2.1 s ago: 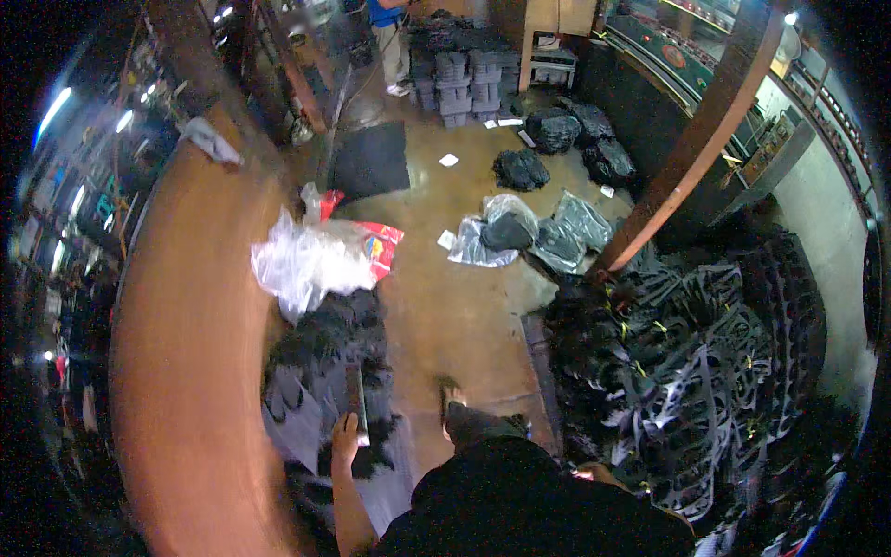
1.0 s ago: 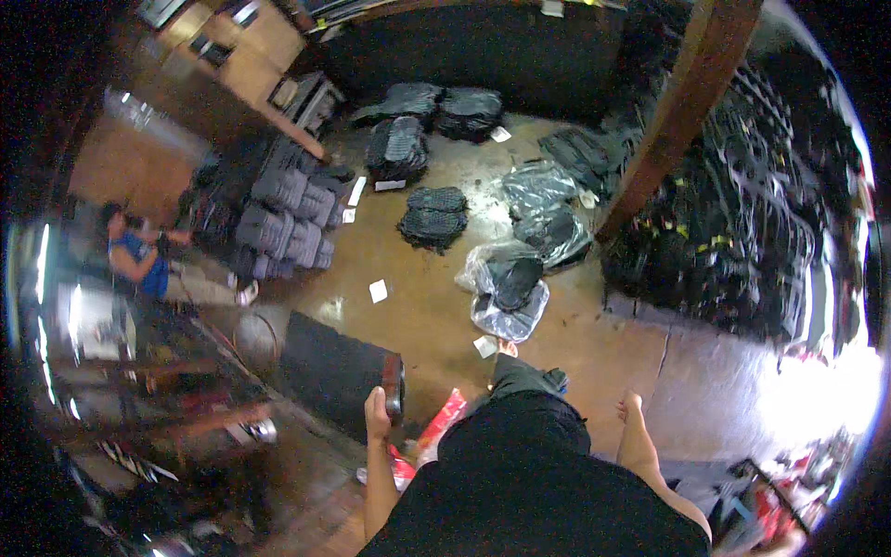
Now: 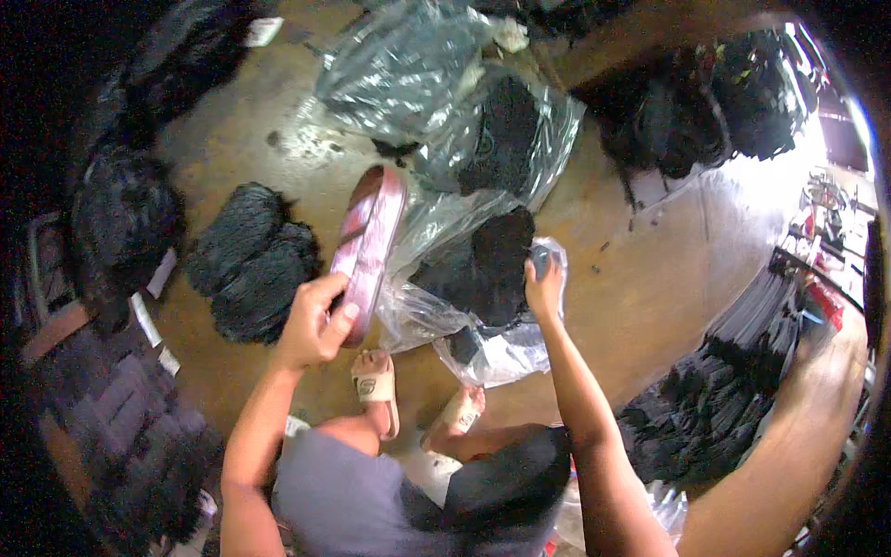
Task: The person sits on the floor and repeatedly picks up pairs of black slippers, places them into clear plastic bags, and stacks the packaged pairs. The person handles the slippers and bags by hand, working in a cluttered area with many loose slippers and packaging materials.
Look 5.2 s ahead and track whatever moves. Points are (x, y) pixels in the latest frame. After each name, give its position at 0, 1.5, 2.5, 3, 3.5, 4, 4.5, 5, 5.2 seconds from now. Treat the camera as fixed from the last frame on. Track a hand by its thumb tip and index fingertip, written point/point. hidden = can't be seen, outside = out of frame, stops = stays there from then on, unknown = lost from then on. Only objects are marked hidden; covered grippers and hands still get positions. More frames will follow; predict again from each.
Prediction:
red sole-shaped metal cutting die: (366, 253) (371, 289) (432, 264) stops
pair of black rubber soles: (480, 267) (472, 285) (478, 276) (478, 277) (477, 273) stops
left hand: (355, 311)/(341, 306) (364, 357)/(346, 331) (452, 313)/(438, 297) (427, 275)/(406, 239) (413, 271)/(402, 237) (413, 277)/(400, 247) (414, 272)/(403, 243) (436, 321)/(434, 291) (431, 327)/(437, 296)
right hand: (527, 262)/(550, 254) (438, 293)/(451, 273) (522, 289)/(528, 290) (531, 288)/(537, 288) stops

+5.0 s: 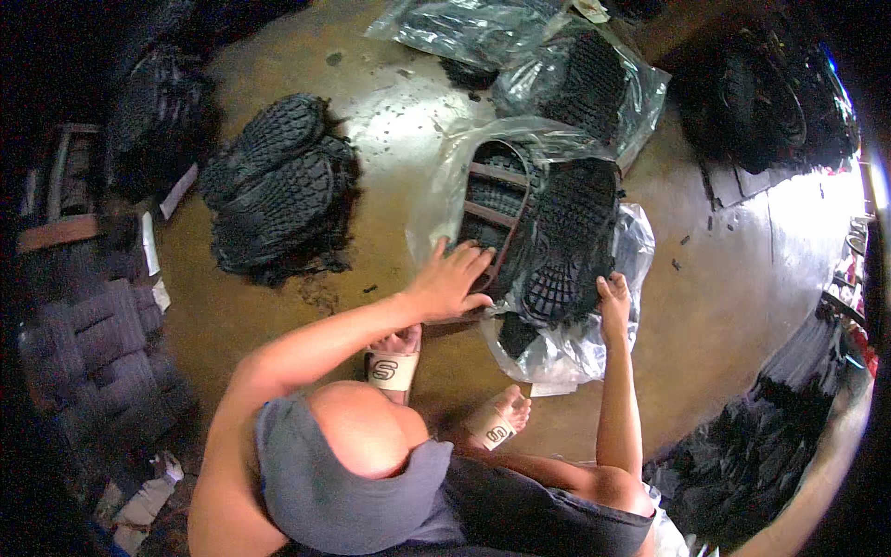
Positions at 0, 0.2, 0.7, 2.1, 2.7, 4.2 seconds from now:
red sole-shaped metal cutting die: (491, 214) (494, 209) (491, 201) (215, 309) stops
pair of black rubber soles: (550, 237) (551, 235) (541, 235) (565, 217) (577, 223) (256, 149)
left hand: (488, 292)/(491, 250) (479, 301)/(494, 260) (474, 146)/(507, 180) (252, 324)/(236, 320) (244, 324)/(226, 319) (232, 195)/(270, 170)
right hand: (599, 279)/(604, 276) (600, 279)/(604, 277) (596, 270)/(602, 265) (598, 230)/(602, 252) (604, 234)/(612, 243) (324, 62)/(363, 9)

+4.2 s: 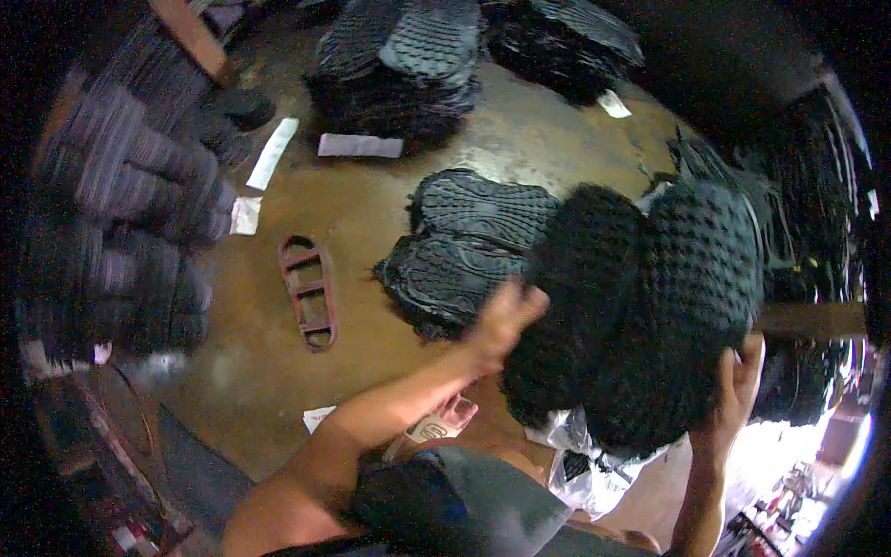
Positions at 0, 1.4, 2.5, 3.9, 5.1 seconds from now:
pair of black rubber soles: (633, 317) (492, 248) (492, 248) hidden hidden
pair of black rubber soles: hidden (629, 414) (633, 380) (539, 252) (539, 252)
clear plastic bag: (606, 378) (606, 378) hidden (626, 396) (638, 382)
left hand: (541, 287)/(548, 276) (581, 422)/(592, 413) (631, 416)/(655, 384) (601, 387)/(619, 369) (605, 436)/(619, 419)
right hand: (721, 355)/(733, 329) (626, 441)/(632, 446) (622, 380)/(620, 368) (612, 429)/(621, 441) (596, 387)/(567, 374)

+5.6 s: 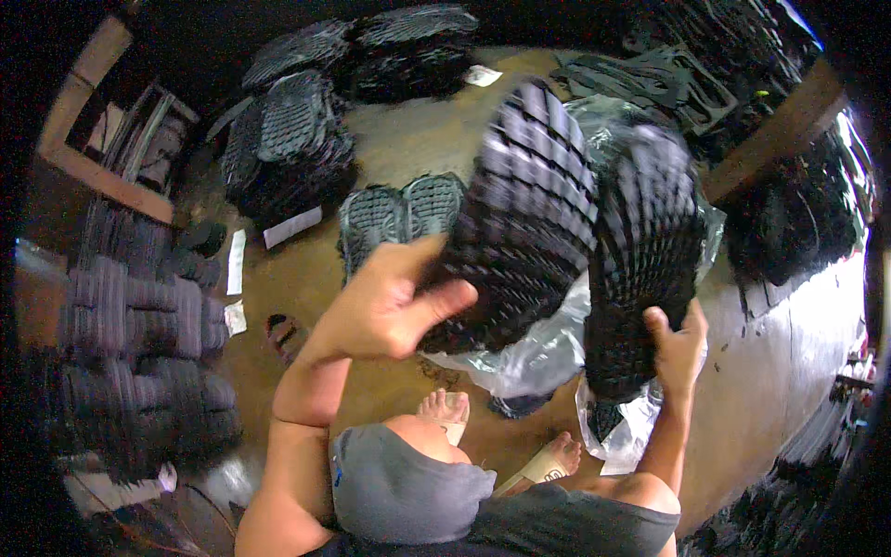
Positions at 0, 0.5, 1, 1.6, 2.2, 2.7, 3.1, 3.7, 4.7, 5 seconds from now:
pair of black rubber soles: (578, 244) (404, 236) (409, 246) (409, 246) (409, 246) (409, 246) (409, 246) (409, 246) (409, 246) hidden
black rubber sole: hidden hidden hidden (651, 400) (703, 439) (836, 419) (775, 269) (826, 181) (310, 183) (304, 196)
black rubber sole: hidden hidden hidden (608, 341) (624, 383) (704, 368) (570, 254) (662, 188) (479, 313) (459, 203)
clear plastic bag: (522, 348) (522, 348) (540, 334) (576, 334) (608, 359) (609, 363) (559, 383) (534, 381) stops
left hand: (468, 293)/(479, 251) (357, 243)/(353, 230) (478, 312)/(477, 273) (478, 312)/(482, 290) (587, 276)/(586, 253) (547, 334)/(547, 342) (594, 394)/(598, 401) (434, 367)/(446, 350) (258, 175)/(275, 103) (272, 212)/(274, 172)
right hand: (648, 314)/(658, 292) (439, 253)/(461, 235) (586, 363)/(595, 362) (687, 387)/(700, 376) (751, 430)/(747, 420) unknown

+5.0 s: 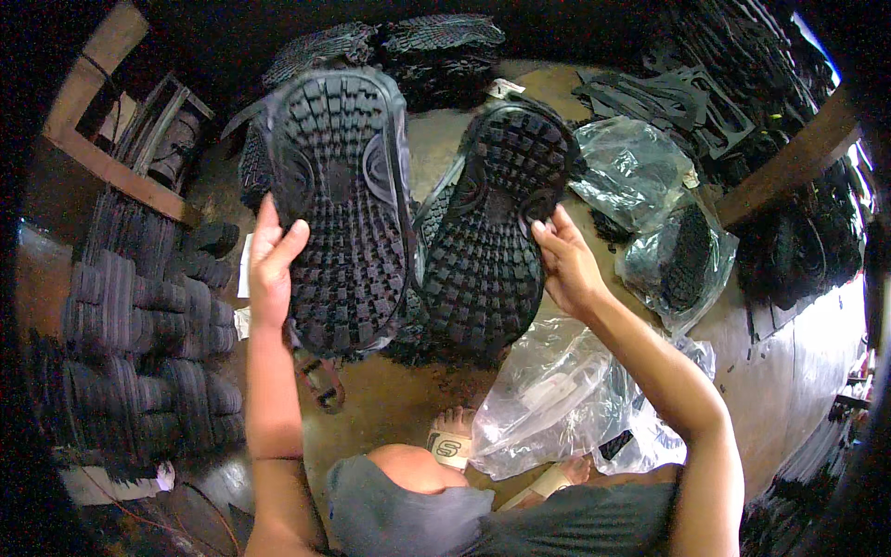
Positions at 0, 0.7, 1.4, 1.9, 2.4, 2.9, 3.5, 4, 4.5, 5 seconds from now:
black rubber sole: (338, 212) (398, 244) stops
black rubber sole: (494, 227) (463, 249) stops
clear plastic bag: (550, 401) (550, 401) (629, 219) (611, 192) stops
clear plastic bag: (654, 418) (654, 418) (668, 403) (683, 399) (670, 399) (654, 401) (664, 406) (671, 406) (693, 399) (693, 399)
black treaded rubber soles: hidden hidden (608, 395) (608, 395) (608, 421) (636, 438) (632, 435) (644, 438) (669, 410) (650, 397)
left hand: (300, 225)/(302, 182) (373, 265)/(362, 240) (633, 163)/(641, 154) (615, 370)/(626, 358) (601, 401)/(627, 378) (607, 435)/(625, 435) (587, 281)/(607, 270) (596, 424)/(606, 411) (631, 321)/(641, 303) (494, 308)/(489, 290)
right hand: (536, 226)/(526, 199) (572, 345)/(576, 333) (622, 435)/(639, 427) (691, 427)/(687, 433) (692, 432)/(691, 434) (713, 439)/(712, 440) (636, 437)/(642, 433) (609, 451)/(641, 415) (632, 420)/(658, 413) (634, 372)/(643, 368)

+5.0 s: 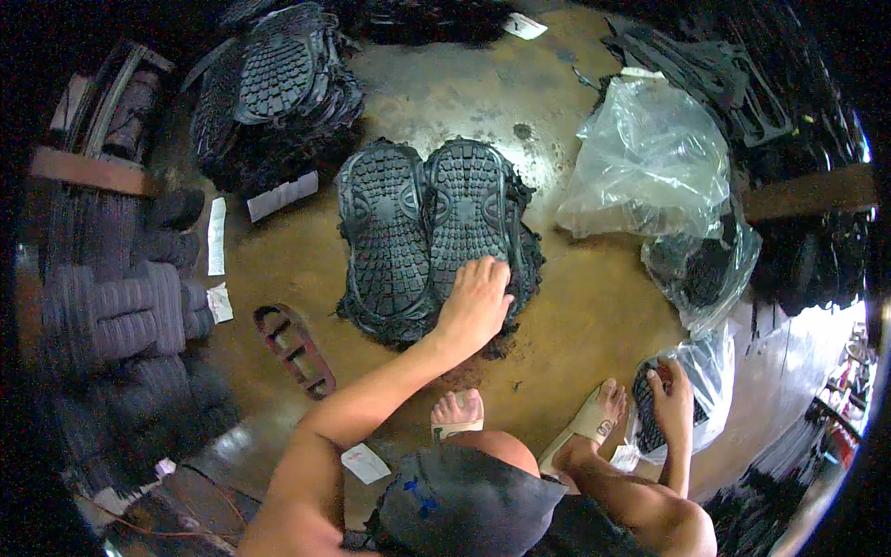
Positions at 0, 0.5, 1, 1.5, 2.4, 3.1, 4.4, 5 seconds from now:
clear plastic bag: (647, 164) (647, 164) (647, 164) (647, 164) (580, 373) (584, 386) (574, 371) (579, 371)
black treaded rubber soles: (663, 404) (632, 425) stops
black rubber sole: (707, 267) (707, 267) (707, 267) (707, 267) (714, 237) (625, 276) (606, 279) (610, 276)
clear bag filled with black soles: (700, 274) (700, 274) (700, 274) (700, 274) (700, 274) (700, 274) (696, 250) (698, 248)
left hand: (508, 296)/(505, 277) (331, 280)/(337, 248) (327, 285)/(330, 255) (505, 305)/(509, 277) (543, 425)/(548, 406) (576, 359)/(550, 346) (599, 358)/(608, 335) (582, 301)/(584, 255)
right hand: (650, 375)/(658, 369) (619, 365)/(624, 351) (597, 363)/(603, 348) (681, 313)/(688, 311) (686, 257)/(715, 258) (644, 310)/(658, 301) (712, 294)/(712, 294) (731, 288)/(723, 291)

